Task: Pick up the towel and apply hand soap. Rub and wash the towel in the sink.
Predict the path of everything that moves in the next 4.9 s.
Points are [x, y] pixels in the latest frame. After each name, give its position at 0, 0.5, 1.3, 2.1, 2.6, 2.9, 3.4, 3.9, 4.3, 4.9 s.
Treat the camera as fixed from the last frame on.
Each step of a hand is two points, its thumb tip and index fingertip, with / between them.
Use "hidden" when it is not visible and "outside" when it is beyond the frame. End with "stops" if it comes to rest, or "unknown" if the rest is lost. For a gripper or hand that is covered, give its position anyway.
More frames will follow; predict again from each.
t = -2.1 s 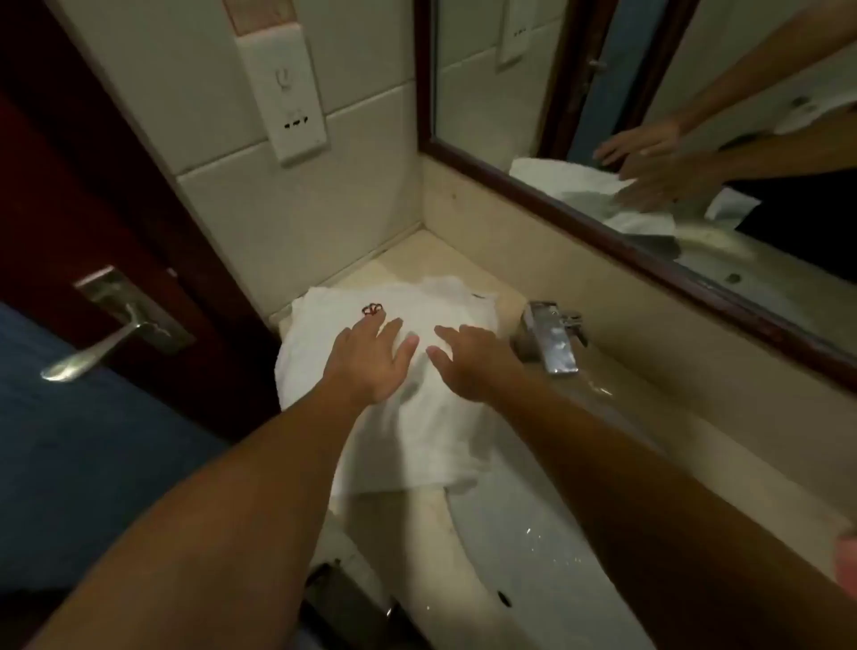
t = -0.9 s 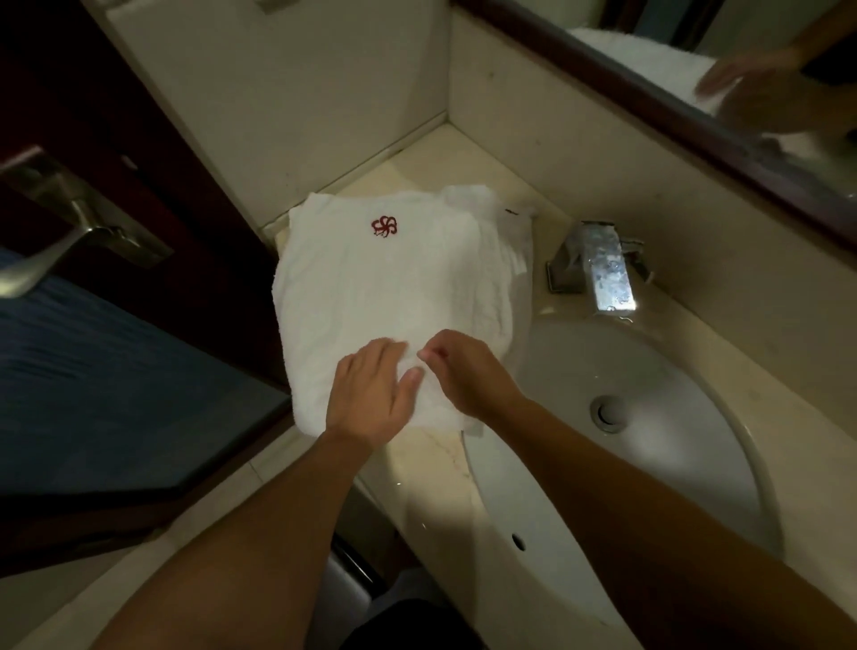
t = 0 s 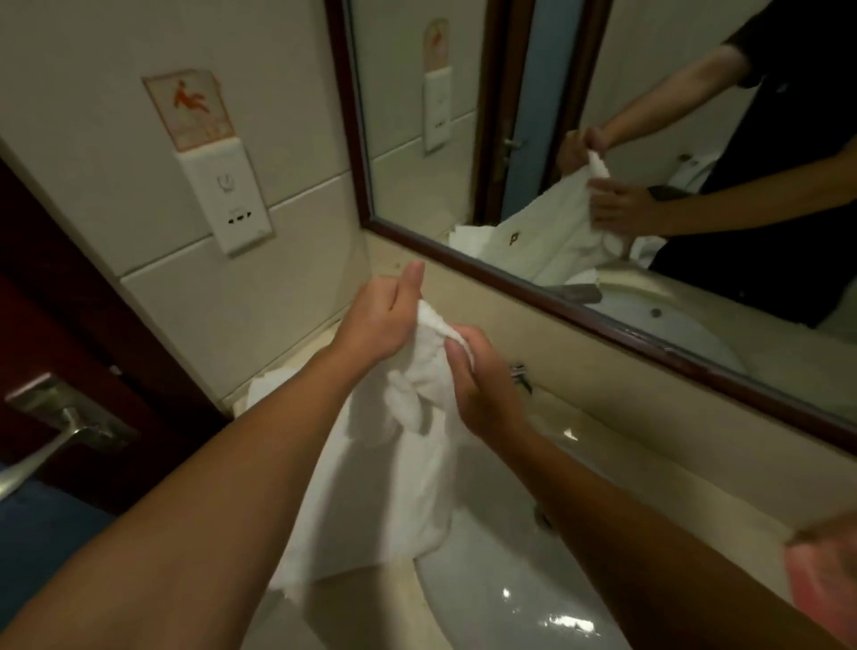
white towel with red flower emblem: [395, 436] [618, 474] outside outside outside outside [757, 469] [709, 467] [713, 465] [682, 487]
left hand: [417, 253]/[413, 316] [664, 267]/[632, 340] outside/[844, 550] outside outside outside [750, 329]/[712, 380] [634, 345]/[655, 406] [723, 351]/[751, 407] [705, 355]/[733, 425]
right hand: [455, 339]/[443, 336] [667, 353]/[663, 387] outside outside outside outside outside/[853, 409] [827, 373]/[815, 391] [772, 407]/[744, 403] [764, 419]/[724, 414]

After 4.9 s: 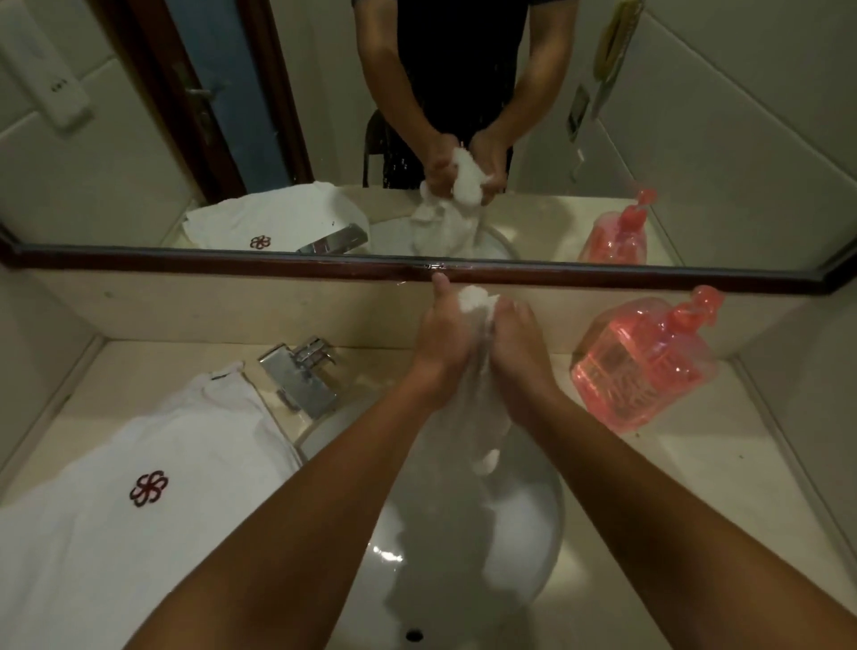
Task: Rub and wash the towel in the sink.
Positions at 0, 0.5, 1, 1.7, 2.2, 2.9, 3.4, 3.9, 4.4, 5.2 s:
white towel with red flower emblem: [475, 389] [465, 461] [442, 482] [450, 485] [435, 470] [443, 469] [450, 491] [443, 490] [416, 487] [437, 491]
left hand: [443, 263]/[493, 311] [427, 354]/[427, 378] [423, 437]/[408, 441] [416, 418]/[442, 433] [389, 396]/[408, 414] [390, 421]/[386, 445] [409, 418]/[420, 445] [425, 408]/[432, 437] [394, 403]/[411, 433] [420, 465]/[392, 471]
right hand: [509, 295]/[485, 304] [492, 384]/[491, 404] [456, 442]/[458, 448] [451, 423]/[441, 433] [453, 407]/[445, 426] [484, 431]/[485, 420] [465, 432]/[449, 440] [453, 417]/[445, 426] [427, 429]/[413, 437] [462, 469]/[460, 446]

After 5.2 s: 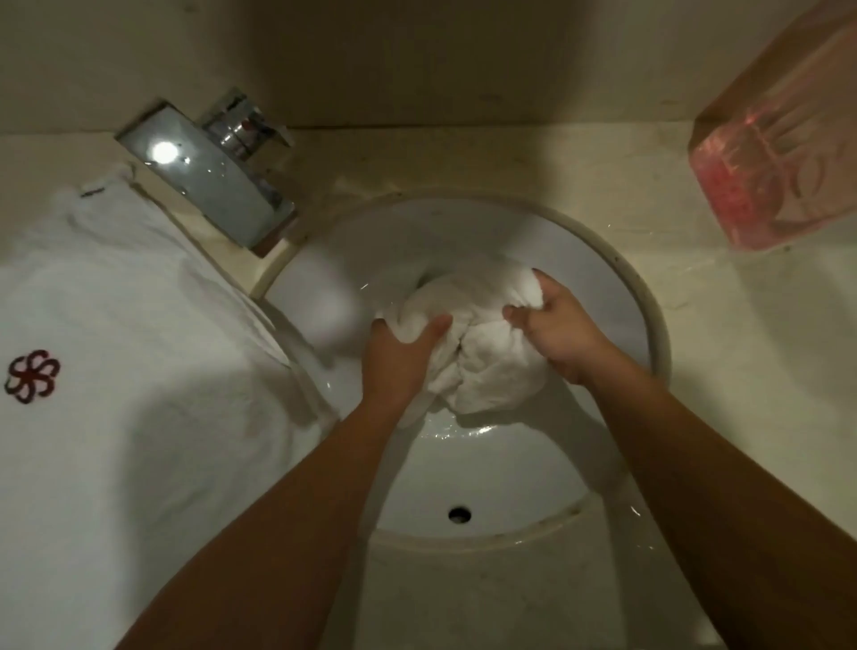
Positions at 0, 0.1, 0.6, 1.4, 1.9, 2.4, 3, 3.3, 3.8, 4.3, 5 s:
white towel with red flower emblem: [471, 342] [468, 342] [492, 334] [474, 335] [475, 337] [467, 331] [477, 314] [465, 310] [466, 347] [465, 326] [488, 328]
left hand: [448, 312]/[406, 320] [427, 293]/[405, 305] [472, 241]/[488, 262] [442, 209]/[466, 258] [461, 288]/[423, 288] [444, 236]/[453, 260] [438, 210]/[466, 242] [434, 207]/[466, 251] [447, 280]/[419, 300] [418, 265]/[414, 262] [450, 244]/[478, 267]
right hand: [506, 313]/[501, 281] [517, 310]/[505, 286] [508, 235]/[489, 255] [501, 250]/[477, 263] [494, 308]/[504, 277] [479, 263]/[464, 276] [506, 242]/[479, 261] [491, 250]/[466, 262] [492, 315]/[510, 317] [511, 314]/[507, 283] [517, 237]/[500, 259]

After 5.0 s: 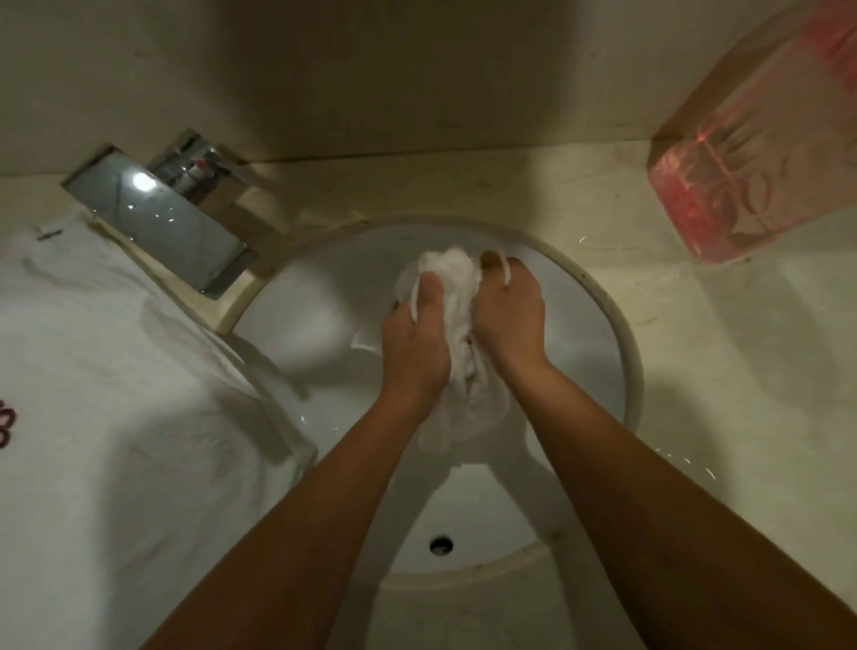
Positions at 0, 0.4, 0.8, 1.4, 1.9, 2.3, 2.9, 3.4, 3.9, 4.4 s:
white towel with red flower emblem: [462, 351] [439, 335] [447, 341] [451, 315] [457, 332] [449, 335] [433, 352] [453, 358] [442, 358] [437, 338]
left hand: [417, 271]/[448, 291] [399, 253]/[437, 281] [402, 269]/[430, 286] [330, 199]/[378, 219] [370, 211]/[402, 256] [392, 287]/[374, 333] [394, 245]/[439, 286] [411, 244]/[452, 282] [420, 322]/[398, 341] [394, 273]/[398, 280]
right hand: [485, 259]/[471, 281] [464, 266]/[448, 286] [501, 268]/[509, 270] [490, 230]/[429, 242] [499, 295]/[507, 268] [526, 235]/[526, 242] [444, 278]/[429, 286] [464, 249]/[436, 267] [457, 345]/[477, 309] [466, 291]/[479, 276]

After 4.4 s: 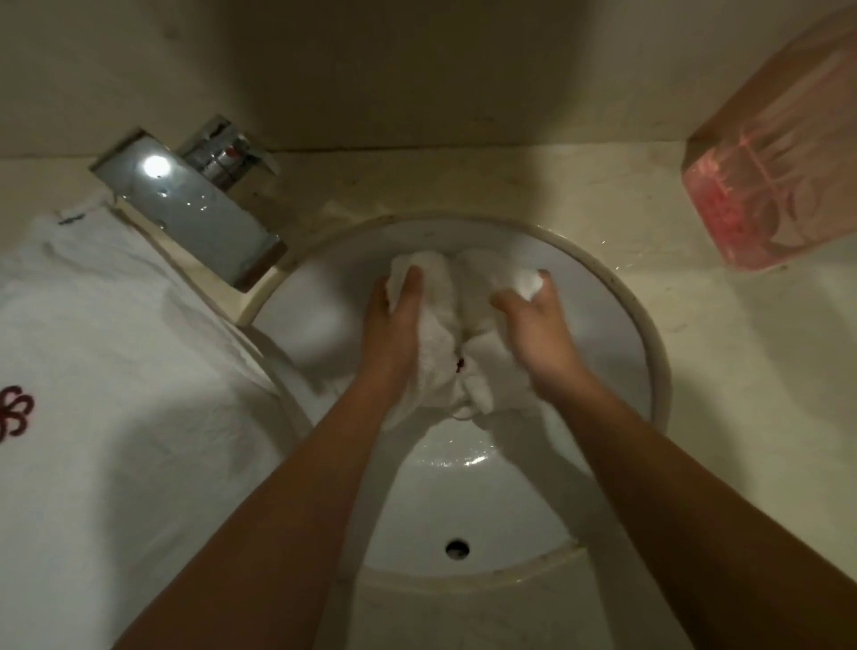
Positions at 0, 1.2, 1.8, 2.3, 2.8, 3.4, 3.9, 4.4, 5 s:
white towel with red flower emblem: [458, 338] [470, 332] [469, 335] [466, 350] [464, 349] [463, 361] [464, 352] [466, 336] [465, 356]
left hand: [417, 269]/[419, 277] [421, 218]/[446, 269] [423, 312]/[414, 314] [453, 266]/[443, 273] [436, 263]/[448, 280] [390, 301]/[380, 313] [415, 305]/[394, 315] [444, 288]/[446, 319] [448, 293]/[445, 314]
right hand: [490, 291]/[502, 276] [528, 247]/[521, 257] [511, 319]/[521, 300] [471, 280]/[469, 282] [484, 273]/[466, 284] [500, 303]/[517, 321] [528, 322]/[541, 314] [486, 302]/[468, 310] [499, 296]/[477, 310]

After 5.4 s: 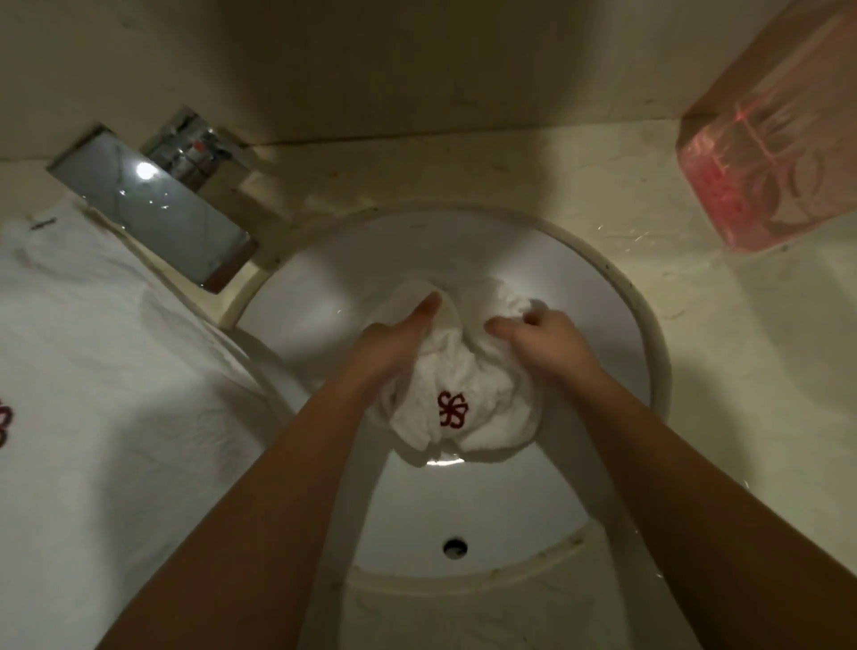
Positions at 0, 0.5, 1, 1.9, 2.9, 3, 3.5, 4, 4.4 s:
white towel with red flower emblem: [458, 373] [453, 350] [441, 352] [452, 370] [469, 361] [461, 358] [452, 360] [448, 367] [459, 349]
left hand: [442, 283]/[422, 333] [399, 308]/[400, 301] [396, 255]/[443, 288] [401, 251]/[398, 293] [422, 244]/[476, 292] [408, 239]/[461, 287] [396, 242]/[443, 294] [406, 250]/[424, 295] [378, 244]/[422, 274]
right hand: [484, 321]/[498, 327] [525, 286]/[531, 278] [459, 285]/[446, 292] [490, 318]/[507, 308] [489, 253]/[477, 263] [486, 257]/[466, 268] [474, 255]/[454, 270] [482, 276]/[480, 297] [515, 283]/[523, 265]

